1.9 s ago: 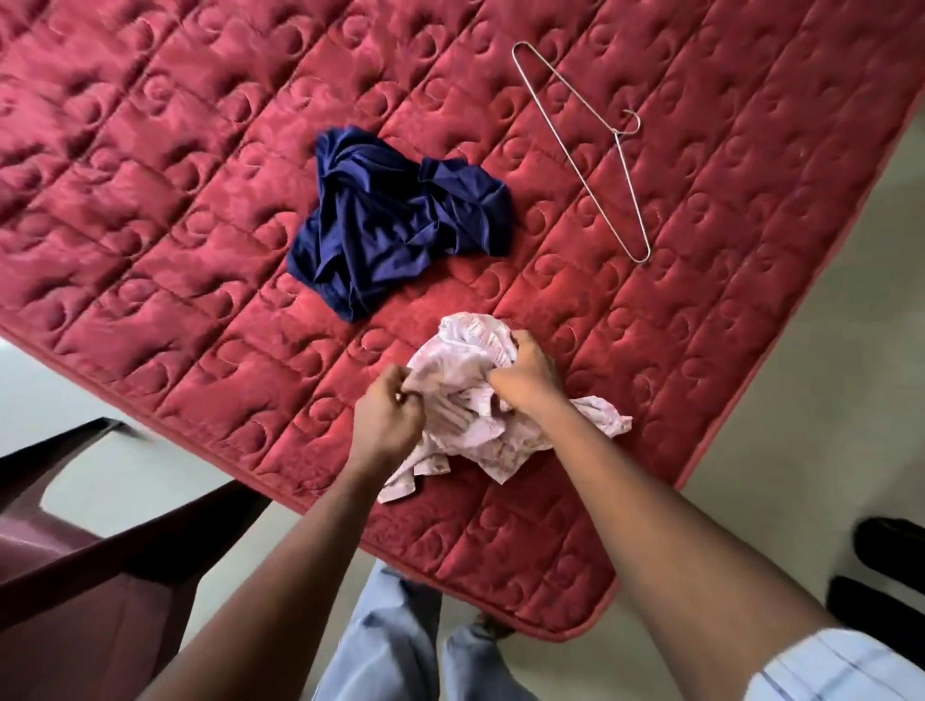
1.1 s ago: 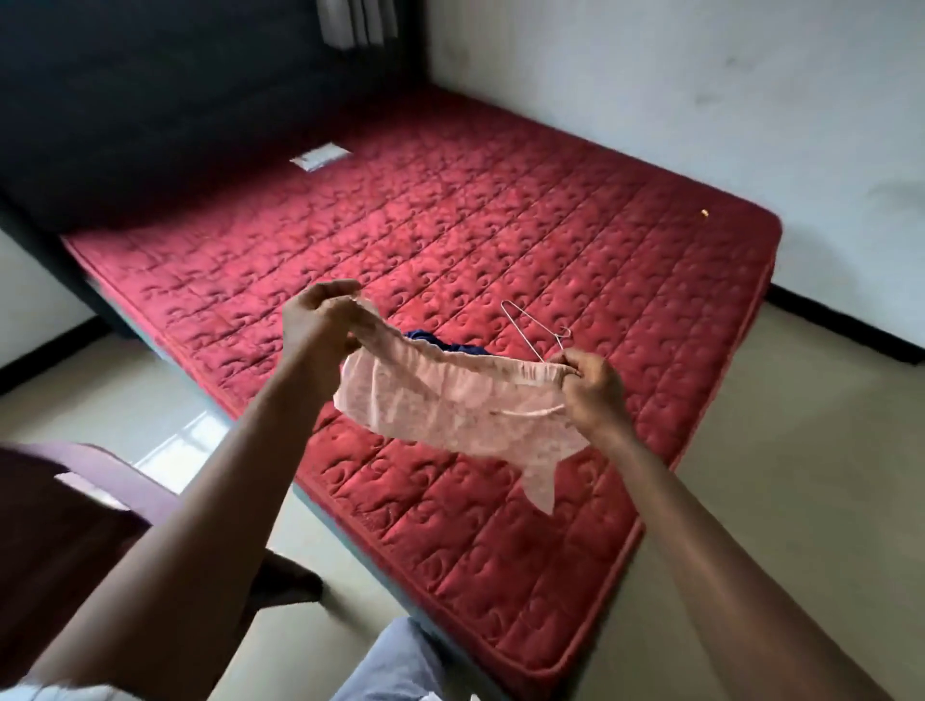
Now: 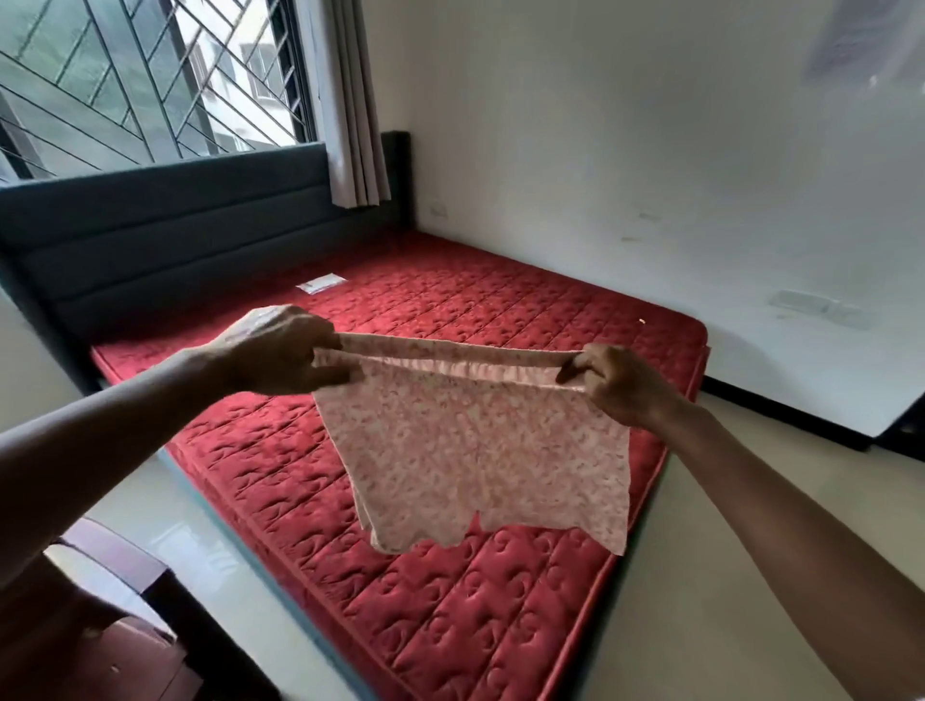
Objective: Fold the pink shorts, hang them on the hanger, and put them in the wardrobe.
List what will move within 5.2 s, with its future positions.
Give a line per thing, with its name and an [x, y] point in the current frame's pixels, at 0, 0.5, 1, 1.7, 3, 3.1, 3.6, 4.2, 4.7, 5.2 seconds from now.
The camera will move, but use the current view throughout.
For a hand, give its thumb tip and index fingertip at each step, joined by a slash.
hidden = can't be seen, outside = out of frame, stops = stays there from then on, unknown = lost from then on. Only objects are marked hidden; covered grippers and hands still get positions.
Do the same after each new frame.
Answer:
pink floral shorts: [477, 445] [449, 452] [475, 526] [469, 465] [492, 484] [492, 483] [425, 496] [466, 444] [480, 451] [489, 446]
left hand: [358, 370]/[330, 360] [347, 354]/[353, 341] [423, 445]/[416, 451] [468, 484]/[454, 490] [460, 460]/[454, 457] [470, 434]/[464, 432] [476, 421]/[476, 394] [410, 465]/[384, 491] [403, 475]/[408, 475] [393, 431]/[394, 413]
right hand: [579, 372]/[565, 388] [586, 394]/[575, 389] [528, 458]/[535, 462] [479, 478]/[472, 474] [552, 440]/[547, 443] [556, 435]/[553, 444] [480, 428]/[465, 392] [534, 383]/[532, 371] [545, 395]/[543, 384] [607, 424]/[594, 419]

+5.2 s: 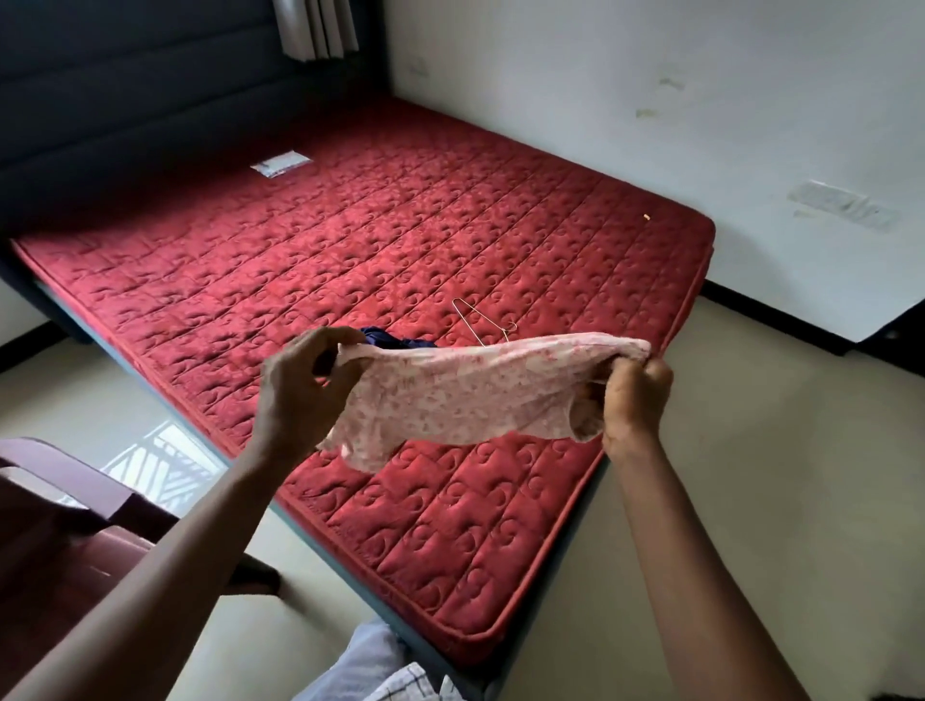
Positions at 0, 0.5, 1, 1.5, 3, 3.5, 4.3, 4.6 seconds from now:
pink floral shorts: [474, 390] [489, 469] [438, 444] [462, 455] [444, 458] [443, 461] [418, 452] [413, 464]
wire hanger: [483, 322] [483, 322] [483, 322] [483, 322] [532, 417] [525, 421] [462, 421] [436, 419]
left hand: [359, 365]/[359, 345] [396, 452]/[386, 455] [396, 392]/[386, 396] [505, 366]/[487, 375] [527, 490]/[519, 494] [521, 467]/[514, 480] [437, 452]/[436, 455] [397, 444]/[391, 449]
right hand: [614, 359]/[598, 349] [627, 462]/[602, 455] [525, 422]/[523, 414] [526, 423]/[529, 421] [544, 423]/[558, 404] [517, 441]/[526, 435] [468, 456]/[477, 467] [469, 450]/[474, 466]

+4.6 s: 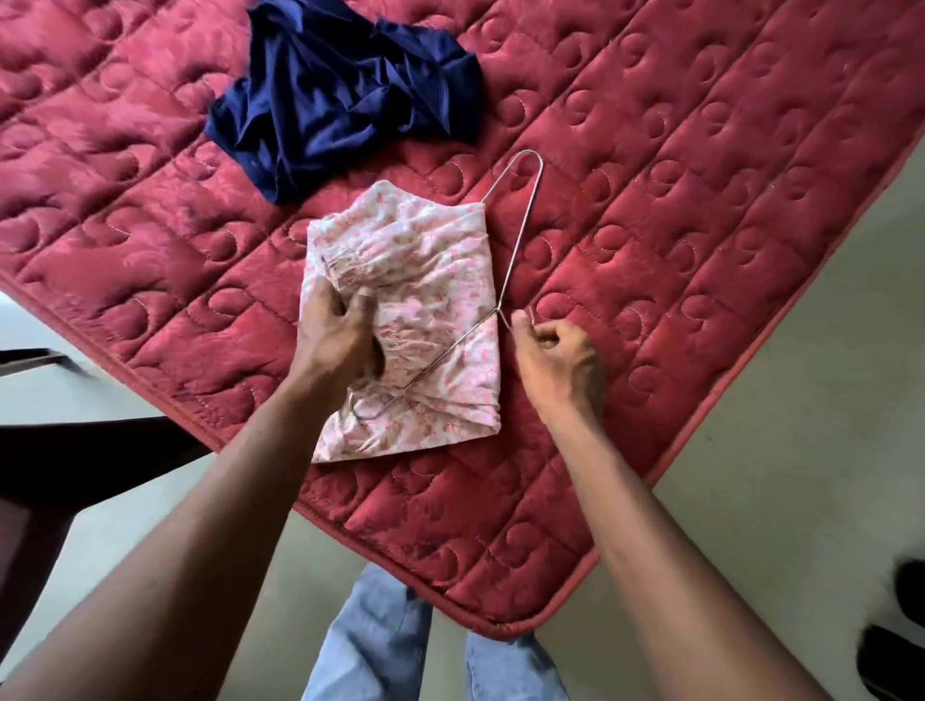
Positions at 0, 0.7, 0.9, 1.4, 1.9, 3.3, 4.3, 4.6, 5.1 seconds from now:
pink floral shorts: [408, 321] [400, 332] [405, 330] [178, 310] hidden hidden hidden hidden hidden
wire hanger: [484, 296] [508, 285] [514, 272] hidden hidden hidden hidden hidden hidden
left hand: [372, 292]/[360, 298] [341, 323]/[311, 287] [342, 329]/[295, 271] [112, 539]/[82, 485] unknown
right hand: [524, 314]/[531, 341] [523, 325]/[546, 320] [540, 324]/[528, 318] unknown

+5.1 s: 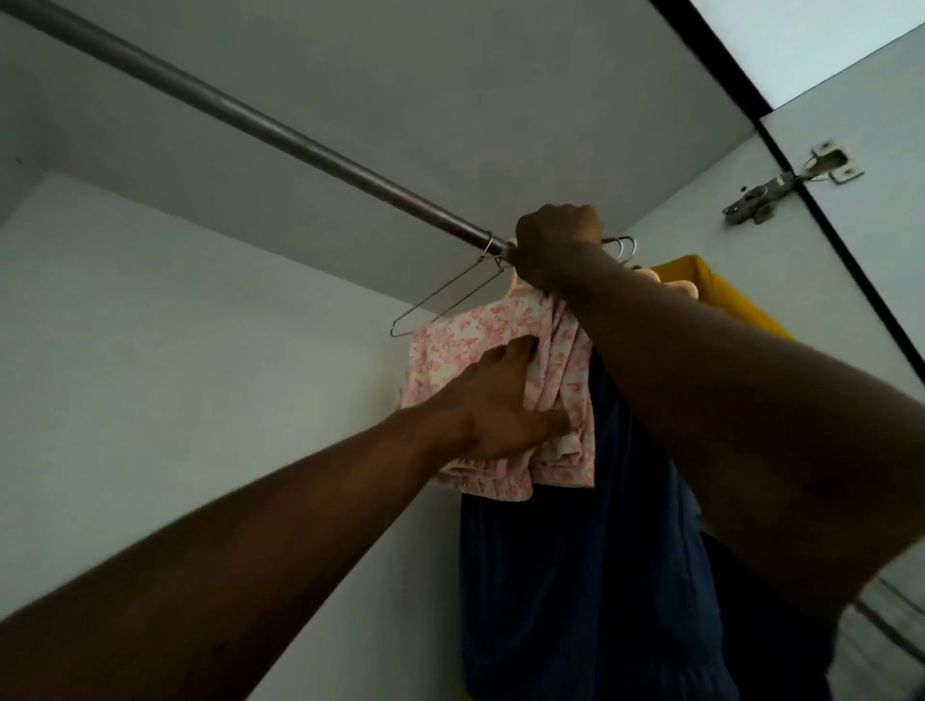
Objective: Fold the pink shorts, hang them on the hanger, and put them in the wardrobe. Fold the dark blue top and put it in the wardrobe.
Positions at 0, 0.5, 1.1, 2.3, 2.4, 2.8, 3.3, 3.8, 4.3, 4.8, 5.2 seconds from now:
left hand: [575, 415]/[533, 332] [542, 453]/[488, 372] unknown
right hand: [508, 246]/[536, 239] [522, 268]/[539, 216] unknown

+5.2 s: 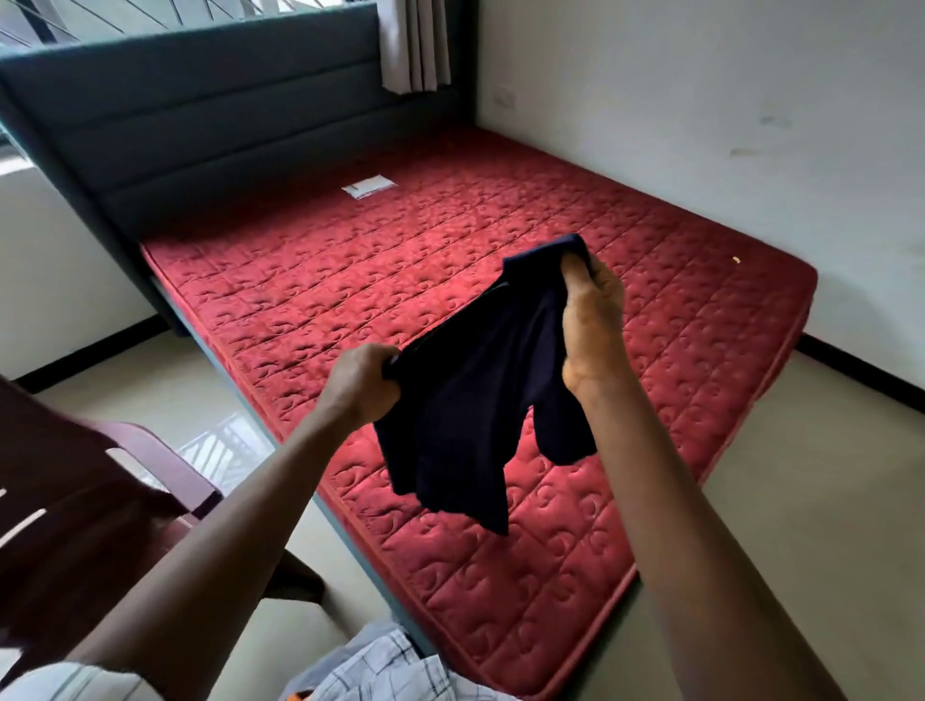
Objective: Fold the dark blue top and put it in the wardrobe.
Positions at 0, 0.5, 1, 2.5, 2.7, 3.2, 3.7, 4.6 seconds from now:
dark blue top: [474, 390] [457, 408] [480, 404] [556, 405] [553, 419] [504, 406] [448, 479] [458, 477]
left hand: [388, 383]/[393, 384] [469, 292]/[479, 296] [434, 321]/[421, 353] [504, 371]/[498, 375] [461, 450]/[430, 435] [385, 338]/[372, 334] [401, 557]/[394, 559] [404, 448]/[394, 454]
right hand: [556, 253]/[539, 264] [524, 340]/[533, 290] [570, 293]/[561, 289] [640, 285]/[617, 277] [662, 287]/[644, 277] [667, 359]/[676, 346] [571, 535]/[568, 525] [592, 549]/[609, 542]

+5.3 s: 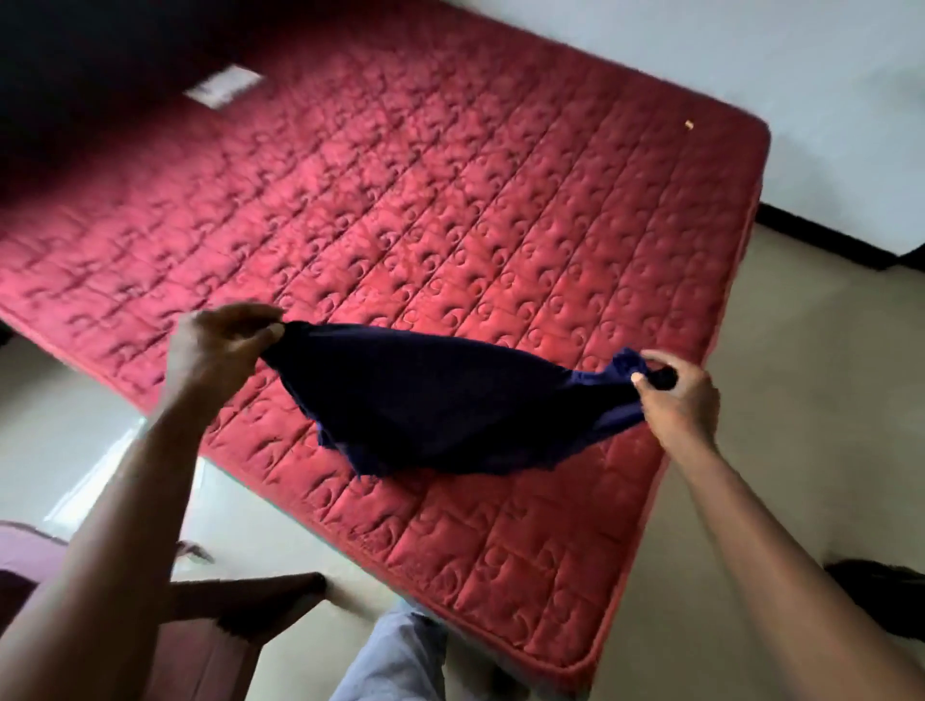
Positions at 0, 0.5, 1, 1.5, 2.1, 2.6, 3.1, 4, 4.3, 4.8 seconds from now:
dark blue top: [448, 402] [521, 455] [761, 616] [536, 526] [442, 430] [421, 407] [412, 427] [435, 446] [444, 445] [460, 440]
left hand: [279, 332]/[281, 310] [86, 233]/[79, 207] [435, 562]/[432, 566] [298, 464]/[295, 464] [282, 385]/[288, 384] [277, 355]/[282, 357] [265, 397]/[269, 400] [408, 413]/[396, 391] [479, 393]/[472, 360] [481, 395]/[475, 360]
right hand: [635, 378]/[644, 357] [824, 315]/[831, 285] outside [655, 263]/[655, 259] [508, 275]/[521, 274] [482, 269]/[473, 268] [523, 342]/[517, 334] [532, 357]/[535, 353] [530, 330]/[543, 344] [534, 356]/[551, 345]

